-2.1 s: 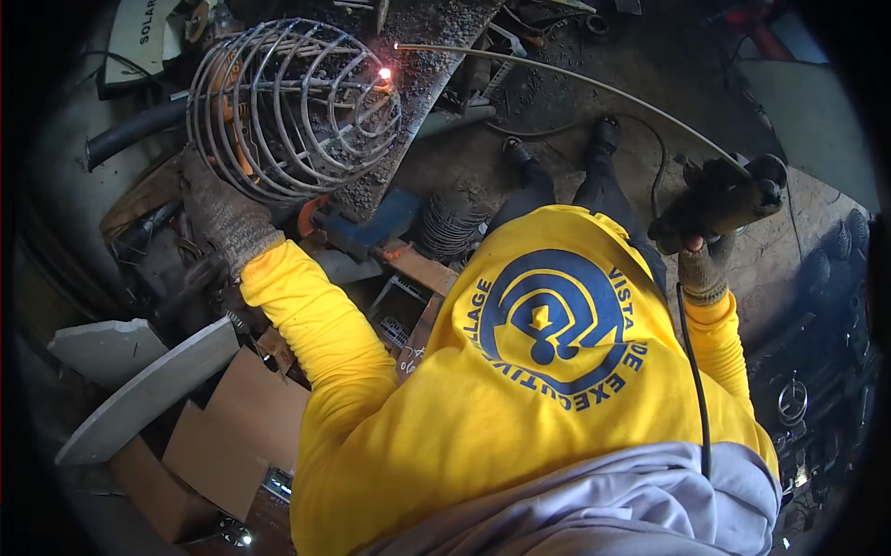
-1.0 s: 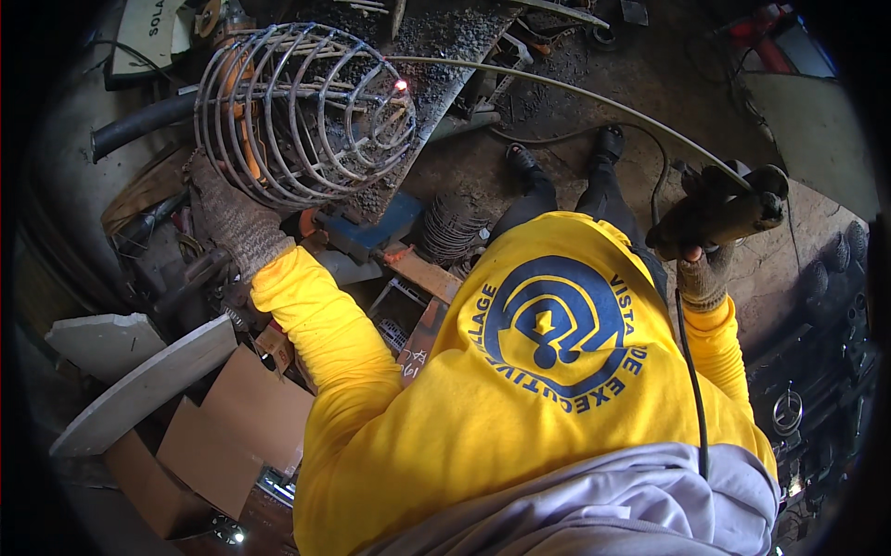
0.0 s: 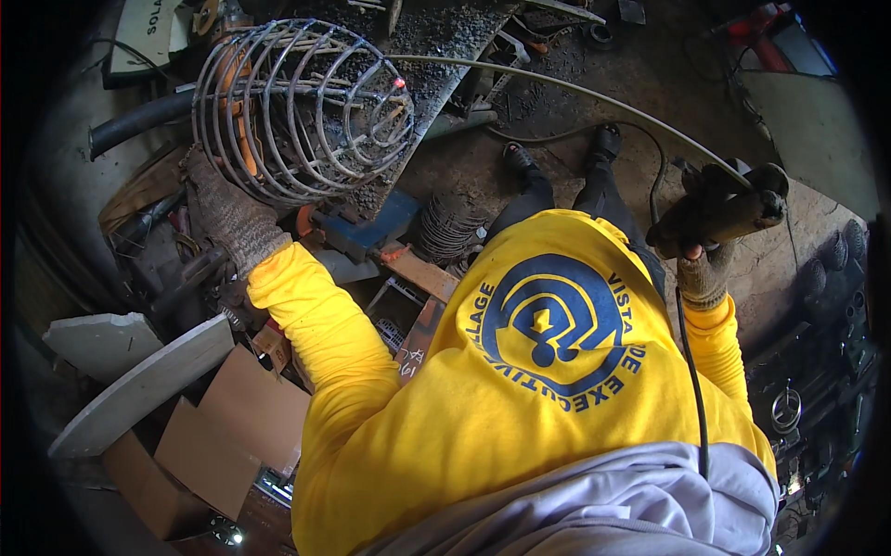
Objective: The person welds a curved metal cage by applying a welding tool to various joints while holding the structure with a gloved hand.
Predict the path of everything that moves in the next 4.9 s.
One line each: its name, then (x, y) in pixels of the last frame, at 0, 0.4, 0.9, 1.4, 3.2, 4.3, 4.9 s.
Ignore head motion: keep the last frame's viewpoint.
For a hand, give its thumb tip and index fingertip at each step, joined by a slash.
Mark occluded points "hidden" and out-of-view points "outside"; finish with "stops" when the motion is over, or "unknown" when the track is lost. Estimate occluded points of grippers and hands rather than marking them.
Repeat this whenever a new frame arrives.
left hand: (210, 151)/(210, 143) (239, 142)/(203, 140) (240, 151)/(208, 146) (237, 151)/(207, 145) (247, 153)/(208, 146) (209, 153)/(206, 149) (228, 151)/(206, 152)
right hand: (682, 250)/(697, 192) (684, 253)/(689, 186) (690, 248)/(686, 188) (688, 250)/(689, 192) (688, 255)/(690, 193) (687, 254)/(680, 205) (693, 256)/(689, 214)

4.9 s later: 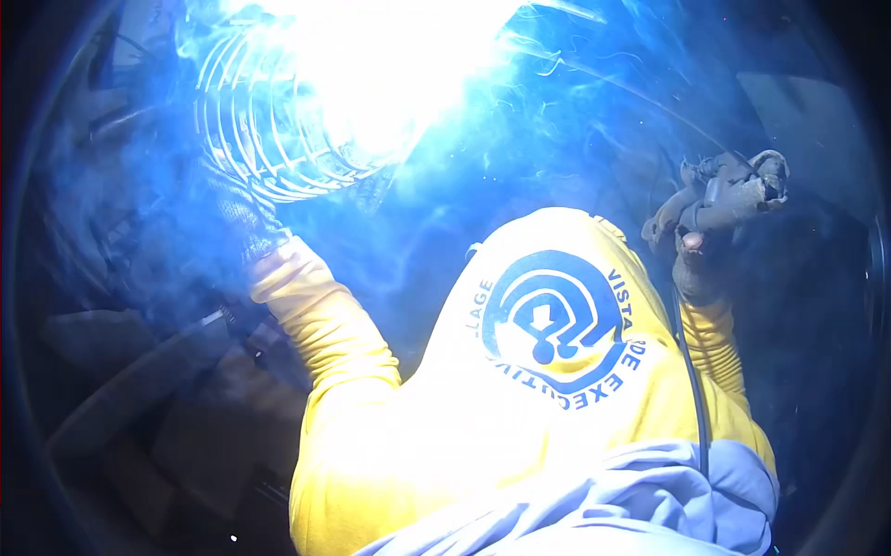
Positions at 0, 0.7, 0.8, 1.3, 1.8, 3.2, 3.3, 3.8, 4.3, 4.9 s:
curved metal wire cage: (303, 107) (308, 102) (308, 103) (301, 112) (282, 129) (289, 121) (287, 123) (291, 111) (297, 107) (303, 104)
left hand: (227, 139)/(206, 140) (247, 131)/(215, 132) (248, 131)/(215, 132) (222, 166)/(209, 164) (187, 199)/(191, 170) (186, 184)/(206, 180) (186, 182)/(206, 178) (186, 172)/(203, 161) (205, 165)/(197, 155) (214, 160)/(201, 146)
right hand: (690, 243)/(685, 203) (693, 240)/(678, 191) (692, 239)/(678, 190) (694, 242)/(684, 178) (703, 239)/(691, 186) (688, 242)/(696, 178) (687, 242)/(694, 178) (681, 240)/(687, 180) (678, 240)/(684, 181) (680, 244)/(677, 179)

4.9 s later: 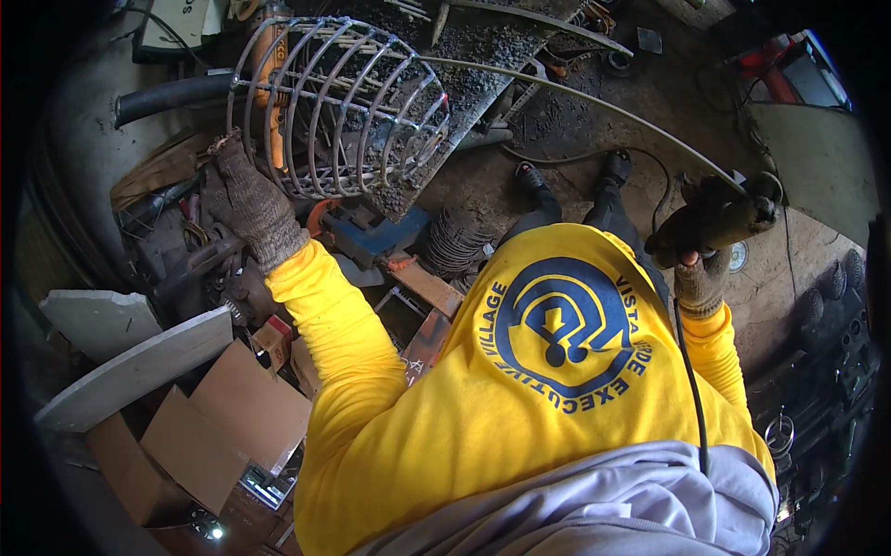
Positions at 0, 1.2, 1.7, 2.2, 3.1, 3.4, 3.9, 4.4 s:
curved metal wire cage: (336, 107) (354, 93) (359, 89) (363, 87) (357, 91) (348, 98) (345, 105) (358, 89)
left hand: (243, 151)/(233, 136) (250, 104)/(247, 98) (246, 107)/(244, 87) (258, 101)/(254, 89) (257, 102)/(253, 89) (253, 105)/(250, 88) (244, 108)/(238, 99) (259, 108)/(259, 81)
right hand: (684, 258)/(684, 199) (663, 262)/(684, 208) (661, 252)/(680, 219) (661, 257)/(685, 209) (659, 250)/(676, 209) (657, 250)/(678, 212) (663, 245)/(677, 199) (671, 246)/(687, 180)

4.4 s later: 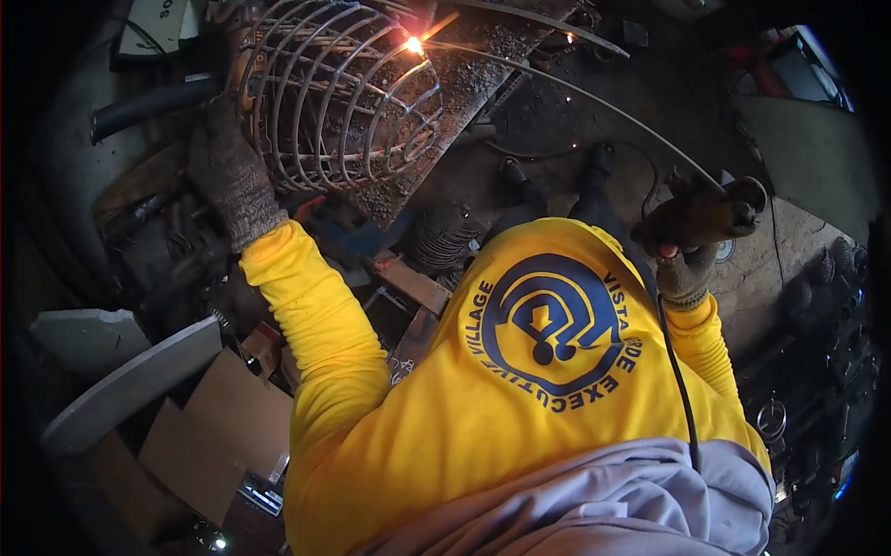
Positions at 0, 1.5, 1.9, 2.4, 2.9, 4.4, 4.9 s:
welding electrode holder with rod: (700, 217) (701, 188) (708, 186) (714, 203) (713, 203) (715, 206) (705, 216)
left hand: (233, 120)/(232, 91) (234, 114)/(225, 96) (238, 125)/(224, 111) (219, 128)/(221, 122) (223, 129)/(219, 126) (229, 131)/(215, 117) (226, 127)/(221, 123)
right hand: (663, 252)/(679, 182) (685, 229)/(671, 194) (701, 220)/(691, 187) (681, 242)/(693, 178) (679, 244)/(689, 183) (665, 240)/(679, 186) (672, 252)/(680, 198)

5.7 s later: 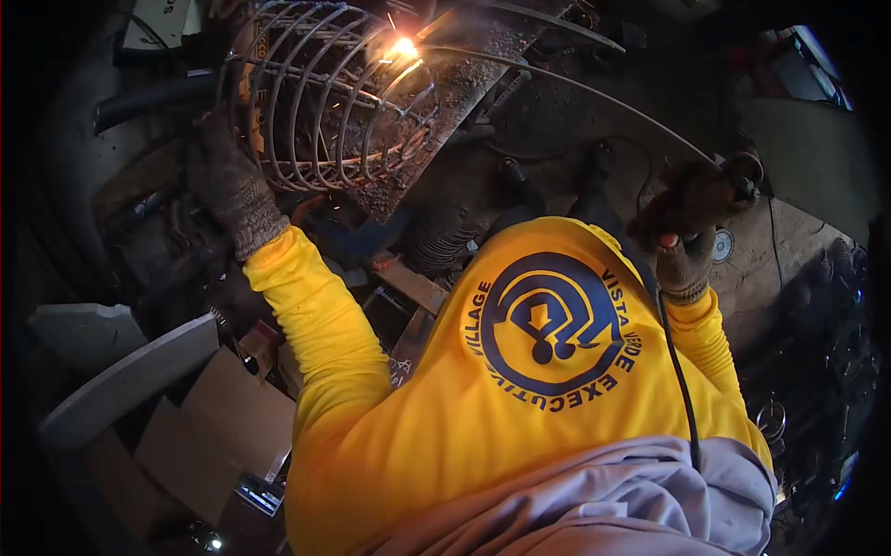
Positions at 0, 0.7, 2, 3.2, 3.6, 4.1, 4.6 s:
welding electrode holder with rod: (697, 200) (708, 201) hidden (720, 192) (719, 189) (729, 190) (750, 199)
left hand: (224, 126)/(216, 107) (225, 141)/(209, 135) (225, 149)/(213, 139) (229, 159)/(213, 145) (227, 160)/(210, 148) (226, 159)/(209, 147) (224, 143)/(219, 145)
right hand: (664, 245)/(664, 181) (676, 242)/(679, 181) (678, 242)/(681, 181) (686, 242)/(693, 163) (685, 241)/(696, 167) (695, 242)/(704, 165) (716, 243)/(726, 179)

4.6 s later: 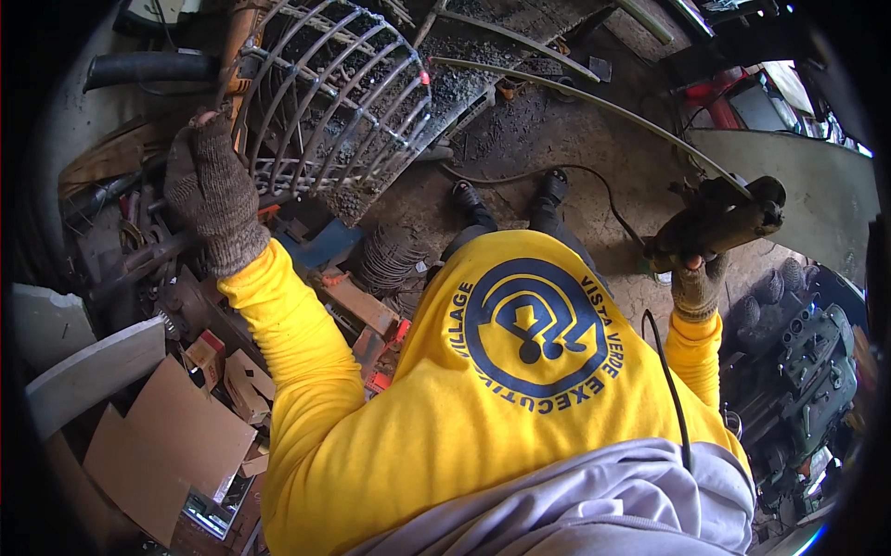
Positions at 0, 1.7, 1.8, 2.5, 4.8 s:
welding electrode holder with rod: (717, 222) (697, 216) (698, 216) (700, 218) (686, 222)
left hand: (217, 116)/(209, 119) (209, 143)/(195, 137) (210, 139)/(194, 133) (220, 121)/(198, 117) (218, 121)/(196, 121)
right hand: (687, 260)/(695, 206) (662, 257)/(670, 193) (662, 258)/(674, 194) (671, 250)/(672, 216) (647, 257)/(652, 205)

